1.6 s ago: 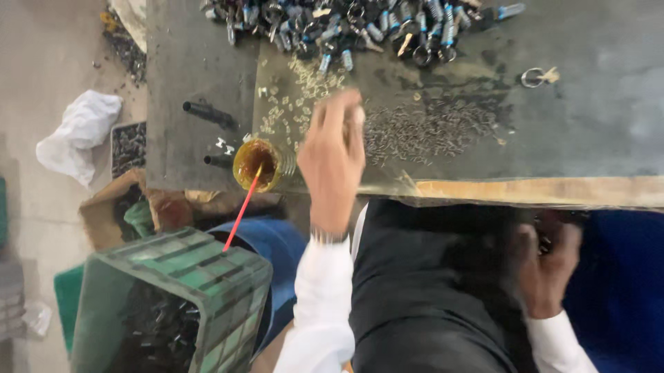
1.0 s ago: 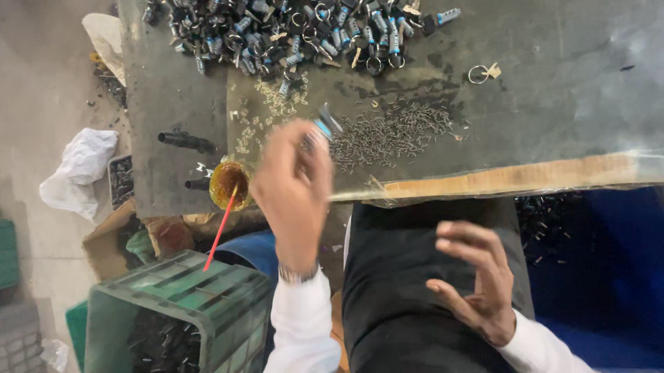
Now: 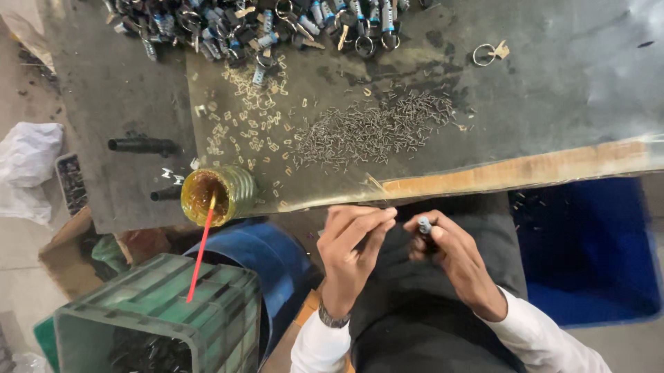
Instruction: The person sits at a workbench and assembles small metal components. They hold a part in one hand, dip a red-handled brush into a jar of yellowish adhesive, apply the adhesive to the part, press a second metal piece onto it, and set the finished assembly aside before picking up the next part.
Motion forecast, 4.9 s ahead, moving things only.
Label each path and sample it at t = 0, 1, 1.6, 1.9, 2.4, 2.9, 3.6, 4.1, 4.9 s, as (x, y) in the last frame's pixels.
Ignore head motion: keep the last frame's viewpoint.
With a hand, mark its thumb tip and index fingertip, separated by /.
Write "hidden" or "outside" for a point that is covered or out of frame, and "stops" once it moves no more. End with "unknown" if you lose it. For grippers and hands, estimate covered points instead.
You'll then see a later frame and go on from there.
red-handled brush: (201, 250) (201, 250) (201, 250) (201, 250) (201, 250) (200, 249) (147, 275) (261, 255) (313, 251)
lock cylinder with key: (424, 226) (423, 223) (426, 233) (426, 235) (429, 230) (406, 228) (398, 225) (397, 220) (398, 228)
left hand: (389, 222)/(387, 212) (396, 233)/(392, 224) (411, 240)/(408, 234) (413, 241)/(409, 236) (415, 241)/(409, 228) (262, 238)/(216, 234) (164, 262)/(169, 254) (244, 245)/(257, 237) (289, 241)/(299, 237)
right hand: (434, 228)/(410, 228) (420, 237)/(422, 223) (421, 248)/(430, 232) (421, 246)/(431, 231) (436, 230)/(440, 222) (405, 233)/(401, 222) (404, 229)/(396, 220) (408, 235)/(402, 229) (405, 239)/(404, 232)

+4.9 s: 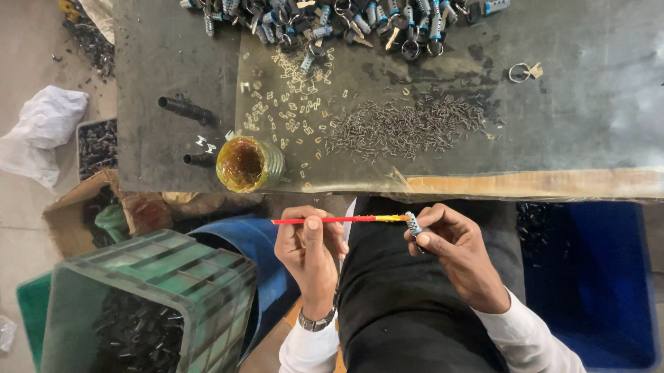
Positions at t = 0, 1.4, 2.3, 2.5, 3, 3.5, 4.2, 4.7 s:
red-handled brush: (342, 220) (201, 200) stops
lock cylinder with key: (414, 225) (439, 216) hidden hidden hidden hidden hidden hidden
lock cylinder with key: hidden hidden hidden hidden (427, 75) (537, 221) (564, 211) (504, 212)
left hand: (312, 217)/(320, 216) (220, 204)/(185, 204) (437, 64)/(433, 33) (441, 48)/(441, 19) (419, 91)/(419, 68) (534, 242)/(528, 216) (523, 242)/(516, 220) (331, 240)/(334, 240)
right hand: (419, 235)/(419, 229) (447, 226)/(444, 215) (492, 227)/(496, 221) (471, 221)/(473, 205) (468, 228)/(468, 218) (519, 215)/(521, 196) (556, 198)/(554, 187) (499, 222)/(493, 207)

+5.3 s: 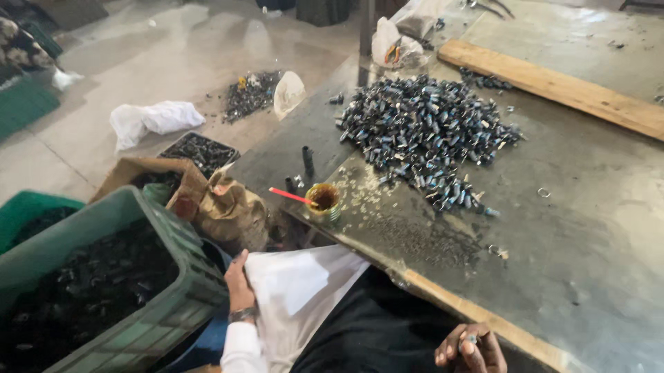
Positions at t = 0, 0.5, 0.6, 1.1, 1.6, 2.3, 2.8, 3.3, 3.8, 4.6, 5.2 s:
lock cylinder with key: (471, 339) (426, 325) (419, 319) (425, 315) (412, 329) (435, 345) (429, 332) (424, 322) (431, 328) (426, 323) (416, 309)
left hand: (256, 242)/(250, 240) (309, 285)/(308, 279) (329, 294)/(329, 291) (399, 305)/(404, 284) (397, 259)/(398, 240) (366, 305)/(365, 298) (387, 316)/(389, 310) (411, 267)/(418, 261) (416, 295)/(424, 279) (399, 277)/(395, 288) (406, 292)/(410, 286)
right hand: (466, 341)/(465, 335) (420, 320)/(421, 311) (417, 305)/(412, 298) (426, 311)/(414, 300) (409, 322)/(400, 311) (444, 343)/(429, 338) (431, 336)/(430, 333) (427, 329)/(423, 321) (435, 334)/(430, 328) (433, 329)/(426, 315) (412, 319)/(416, 309)

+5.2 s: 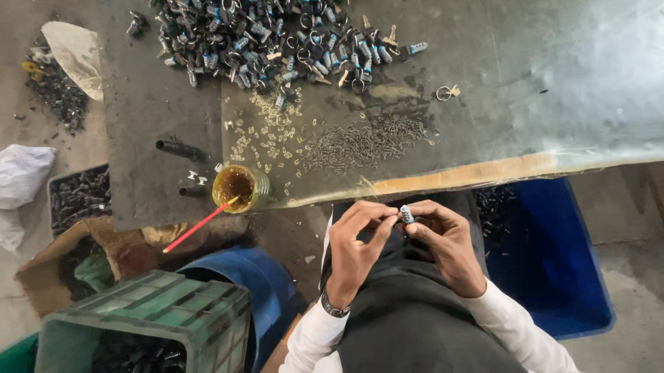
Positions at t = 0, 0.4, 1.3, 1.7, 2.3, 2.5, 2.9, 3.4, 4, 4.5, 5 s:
red-handled brush: (200, 225) (200, 225) (200, 225) (202, 222) (245, 229) (298, 225) (343, 216) (198, 237) (194, 215) stops
lock cylinder with key: (407, 214) (407, 217) (414, 230) (403, 232) (393, 227) (392, 225) (404, 226) (454, 222) hidden hidden hidden
lock cylinder with key: hidden hidden hidden hidden hidden hidden hidden hidden hidden (352, 75) (357, 151)
left hand: (390, 218)/(390, 210) (396, 220)/(394, 211) (367, 227)/(371, 228) (206, 218)/(195, 214) (216, 235)/(233, 233) (269, 225)/(282, 224) (318, 210)/(326, 213) (183, 240)/(194, 237) (361, 112)/(353, 107) (346, 88)/(344, 73) (348, 163)/(344, 154)
right hand: (410, 228)/(407, 214) (410, 229)/(409, 216) (417, 241)/(418, 227) (406, 245)/(407, 234) (397, 240)/(396, 229) (397, 238)/(396, 227) (408, 237)/(406, 226) (462, 237)/(461, 223) (462, 216)/(470, 197) outside (574, 347)/(511, 345)

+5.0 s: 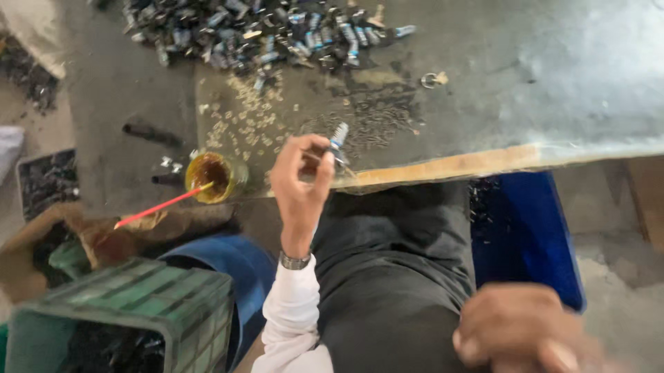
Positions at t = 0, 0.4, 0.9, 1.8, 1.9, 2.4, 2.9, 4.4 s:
lock cylinder with key: (337, 140) (343, 169) (367, 179) (386, 189) (388, 190) (416, 217) (465, 219) (407, 220)
left hand: (328, 153)/(324, 143) (333, 182)/(330, 173) (353, 190)/(353, 183) (373, 199)/(373, 191) (374, 201)/(374, 192) (398, 227)/(395, 214) (435, 167)/(423, 125) (399, 219)/(394, 211)
right hand: (544, 350)/(483, 344) outside outside outside outside (451, 245)/(431, 204) (470, 223)/(445, 213) (405, 232)/(398, 224)

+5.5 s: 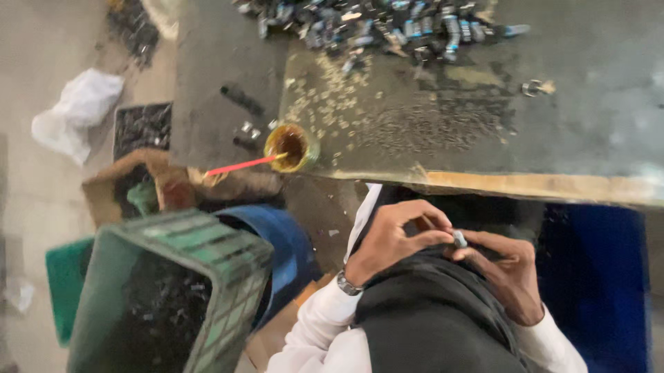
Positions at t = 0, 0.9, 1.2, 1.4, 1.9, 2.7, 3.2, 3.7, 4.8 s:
red-handled brush: (246, 165) (258, 176) (338, 194) (374, 199) (376, 195) (241, 162) stops
lock cylinder with key: (459, 239) (431, 225) (433, 217) (441, 219) (446, 223) hidden hidden hidden hidden
lock cylinder with key: hidden hidden hidden hidden hidden hidden (471, 160) (477, 231) (497, 230)
left hand: (441, 238)/(439, 227) (243, 176)/(252, 175) (315, 190)/(320, 189) (355, 191)/(360, 193) (361, 186)/(363, 190) (407, 86)/(400, 80) (468, 187)/(472, 168) (463, 168)/(471, 147) (476, 202)/(479, 196)
right hand: (458, 253)/(454, 235) (432, 234)/(420, 221) (438, 228)/(422, 221) (444, 231)/(430, 221) (448, 233)/(432, 224) (544, 228)/(548, 219) (494, 217)/(444, 209) (486, 250)/(473, 228) (497, 240)/(493, 231)

